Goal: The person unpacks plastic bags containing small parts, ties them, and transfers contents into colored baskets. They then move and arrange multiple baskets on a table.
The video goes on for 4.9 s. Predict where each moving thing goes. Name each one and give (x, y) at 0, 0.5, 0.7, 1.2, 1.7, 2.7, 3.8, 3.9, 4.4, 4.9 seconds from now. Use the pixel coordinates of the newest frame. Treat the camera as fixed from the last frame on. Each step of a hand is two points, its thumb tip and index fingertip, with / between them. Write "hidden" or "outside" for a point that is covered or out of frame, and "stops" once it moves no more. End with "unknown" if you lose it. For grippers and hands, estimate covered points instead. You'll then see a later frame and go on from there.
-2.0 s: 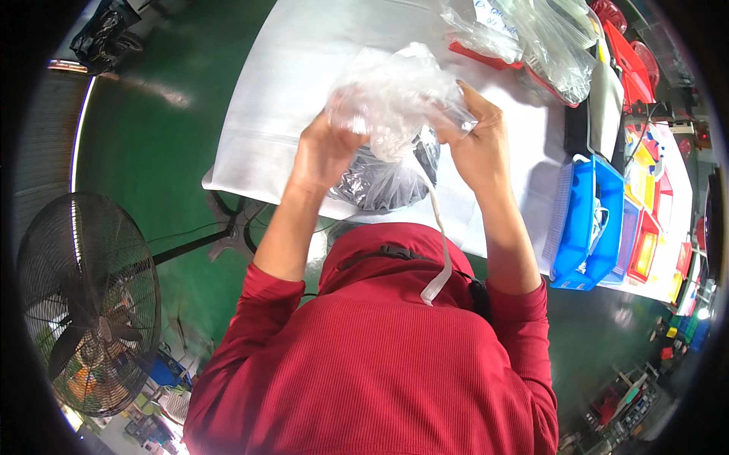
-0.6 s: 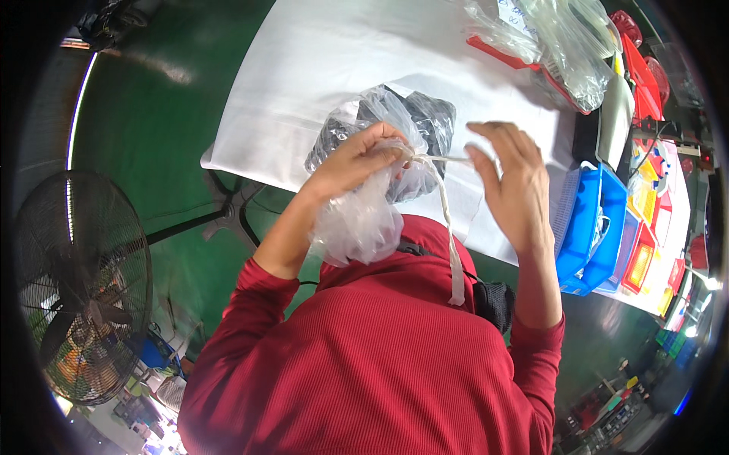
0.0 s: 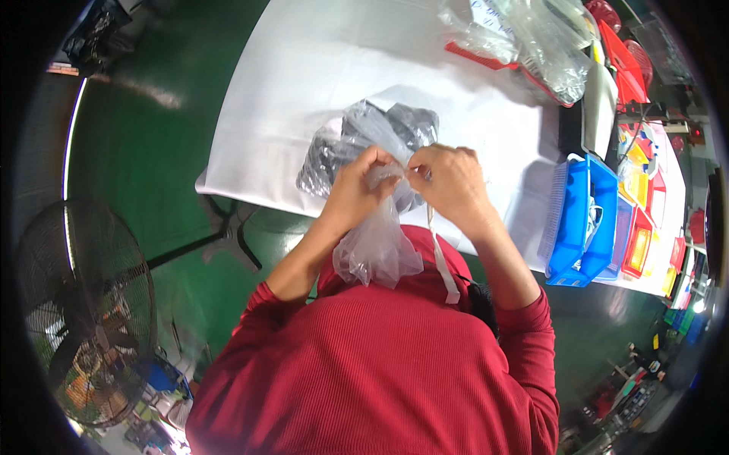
clear plastic parts bag with label: (370, 171) (397, 165) (417, 166) (431, 164) (440, 173) (386, 127) (404, 107) (426, 86) (539, 72) (551, 86)
white fabric tie strip: (431, 216) (443, 208) (425, 219) (426, 226) (437, 219) (528, 261) (504, 194) stops
left hand: (393, 182)/(389, 168) (399, 173)/(396, 160) (387, 165)/(389, 153) (380, 173)/(386, 164) (389, 177)/(399, 174) (384, 36)/(381, 23) (396, 54)/(408, 69) (424, 47)/(428, 76) (559, 33)/(550, 60) (559, 49)/(558, 69)
right hand: (412, 173)/(417, 169) (408, 166)/(412, 164) (397, 157)/(396, 166) (393, 178)/(391, 191) (408, 174)/(402, 162) (548, 244)/(547, 229) (436, 182)/(456, 154) (426, 170)/(466, 130) (473, 164)/(523, 124) (516, 141)/(543, 124)

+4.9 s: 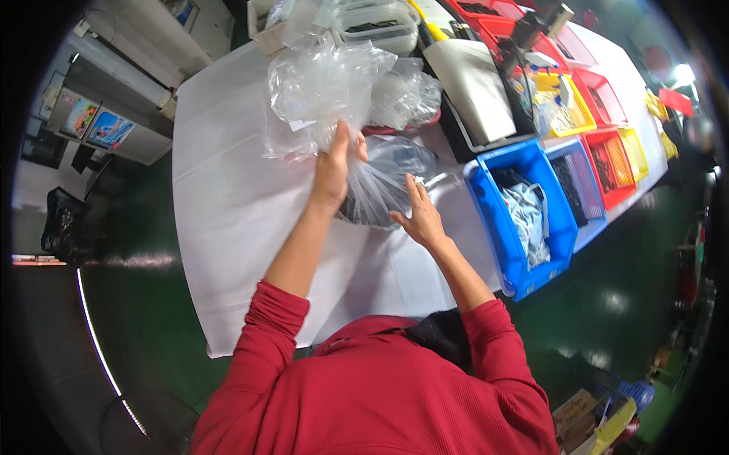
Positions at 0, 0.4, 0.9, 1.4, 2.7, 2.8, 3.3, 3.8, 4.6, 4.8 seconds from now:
clear plastic parts bag with label: (367, 159) (375, 205) (375, 205) (375, 205) (347, 223) (357, 211) (386, 210) (405, 218) (372, 230) (369, 269)
white fabric tie strip: (439, 179) (410, 261) (599, 241) (508, 189) hidden hidden hidden hidden hidden hidden
left hand: (340, 123)/(359, 138) (364, 272)/(318, 255) (368, 273)/(338, 247) (322, 272)/(279, 262) (216, 274)/(225, 255) (206, 273)/(217, 260) (299, 264)/(305, 271) (234, 248)/(245, 246) (174, 268)/(183, 253) (138, 273)/(146, 253)
right hand: (394, 212)/(410, 174) (417, 268)/(409, 256) (648, 213)/(639, 204) (499, 198)/(506, 188) (379, 157)/(348, 114) (424, 177)/(409, 140) (473, 149)/(459, 157) (520, 197)/(504, 192) (434, 239)/(435, 229) (476, 271)/(481, 269)

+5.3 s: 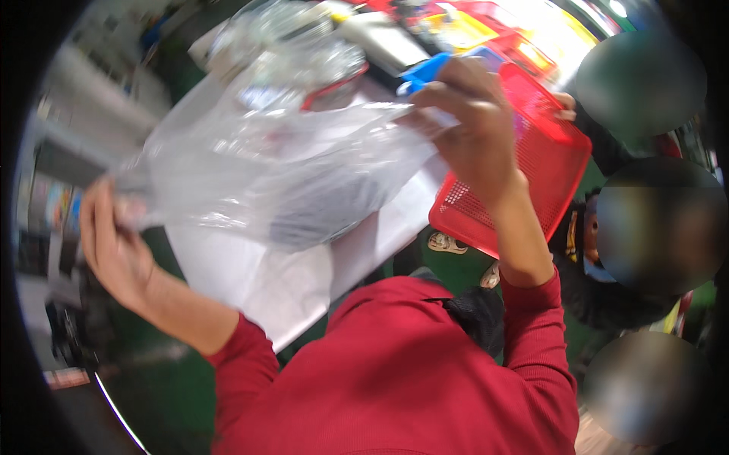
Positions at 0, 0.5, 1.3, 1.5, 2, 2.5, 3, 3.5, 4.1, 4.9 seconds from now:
clear plastic parts bag with label: (290, 182) (335, 207) (369, 189) (459, 124) (523, 122) (520, 143) (503, 157) (526, 161) (487, 181) (477, 193)
left hand: (103, 193)/(106, 182) (191, 143)/(223, 121) (177, 284)/(196, 233) (198, 207)/(238, 156) (368, 112)/(399, 107) (418, 125)/(439, 125) (441, 146)/(444, 139) (465, 144)/(477, 159) (560, 165)/(556, 178) (472, 250)/(434, 226)
right hand: (412, 120)/(419, 104) (357, 125)/(341, 107) unknown

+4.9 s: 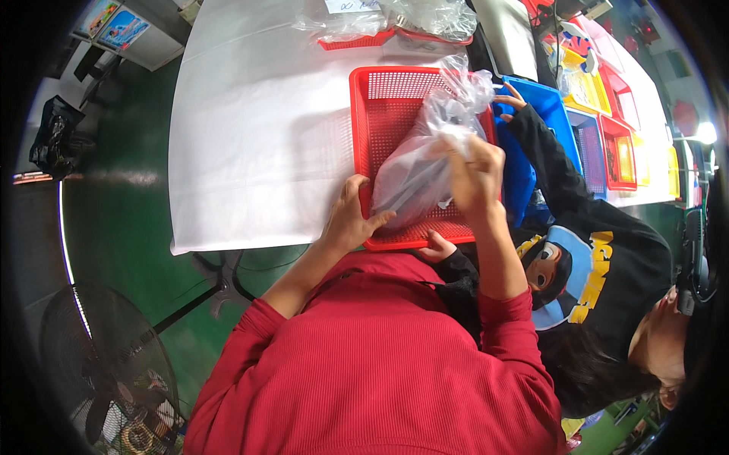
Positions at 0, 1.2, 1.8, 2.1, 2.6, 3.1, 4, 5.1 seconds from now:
clear plastic parts bag with label: (424, 165) (444, 127) (455, 137) (450, 146) (342, 106) (221, 135) (248, 179) (260, 167)
left hand: (392, 214)/(367, 179) (352, 171)/(349, 152) (335, 218)/(334, 221) (313, 230)/(314, 226) unknown
right hand: (438, 148)/(441, 134) (536, 40)/(508, 57) (564, 9)/(533, 25) (581, 3)/(549, 18) unknown

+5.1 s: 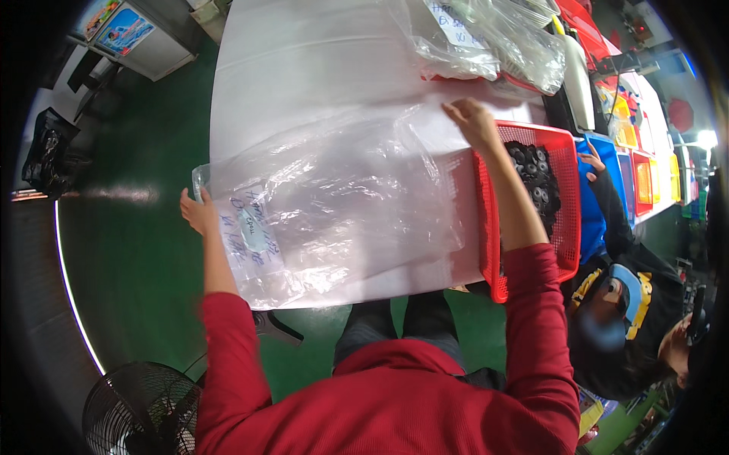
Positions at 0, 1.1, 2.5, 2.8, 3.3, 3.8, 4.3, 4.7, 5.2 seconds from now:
clear plastic parts bag with label: (330, 205) (328, 202) (312, 212) (317, 215) (322, 209) (337, 197) (328, 199) (310, 211) (326, 208)
left hand: (203, 188)/(186, 189) (249, 198)/(233, 186) (265, 270)/(249, 257) (267, 268)/(249, 255) (293, 249)/(281, 227) (400, 217)/(389, 191) (374, 273)/(367, 263) (313, 285)/(318, 283) (306, 300)/(308, 299)
right hand: (442, 109)/(452, 109) (342, 185)/(340, 159) (292, 186)/(286, 162) (418, 114)/(431, 98) (429, 203)/(440, 204) (365, 226)/(369, 171) (296, 232)/(289, 219) (388, 153)/(367, 144) (417, 176)/(425, 174)

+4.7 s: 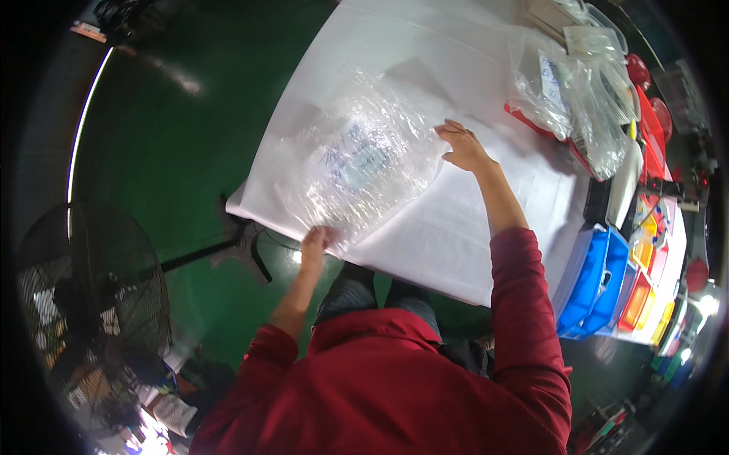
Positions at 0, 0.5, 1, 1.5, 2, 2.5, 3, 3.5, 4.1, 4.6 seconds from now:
clear plastic parts bag with label: (359, 162) (373, 168) (370, 179) (371, 185) (378, 186) (396, 192) (511, 158) (465, 204) (461, 207) hidden
left hand: (323, 228)/(328, 228) (308, 238)/(310, 239) (317, 255)/(311, 253) (362, 230)/(347, 208) (354, 153)/(337, 133) (360, 150)/(353, 148) (437, 127)/(425, 131) (406, 187)/(393, 183) (450, 212)/(464, 193) unknown
right hand: (448, 151)/(437, 134) (460, 183)/(467, 186) (463, 192)/(469, 188) (426, 175)/(434, 153) (420, 237)/(421, 250) (452, 225)/(442, 226) (558, 233)/(549, 234) (485, 270)/(487, 273) (454, 235)/(468, 208) (587, 141)/(615, 131)

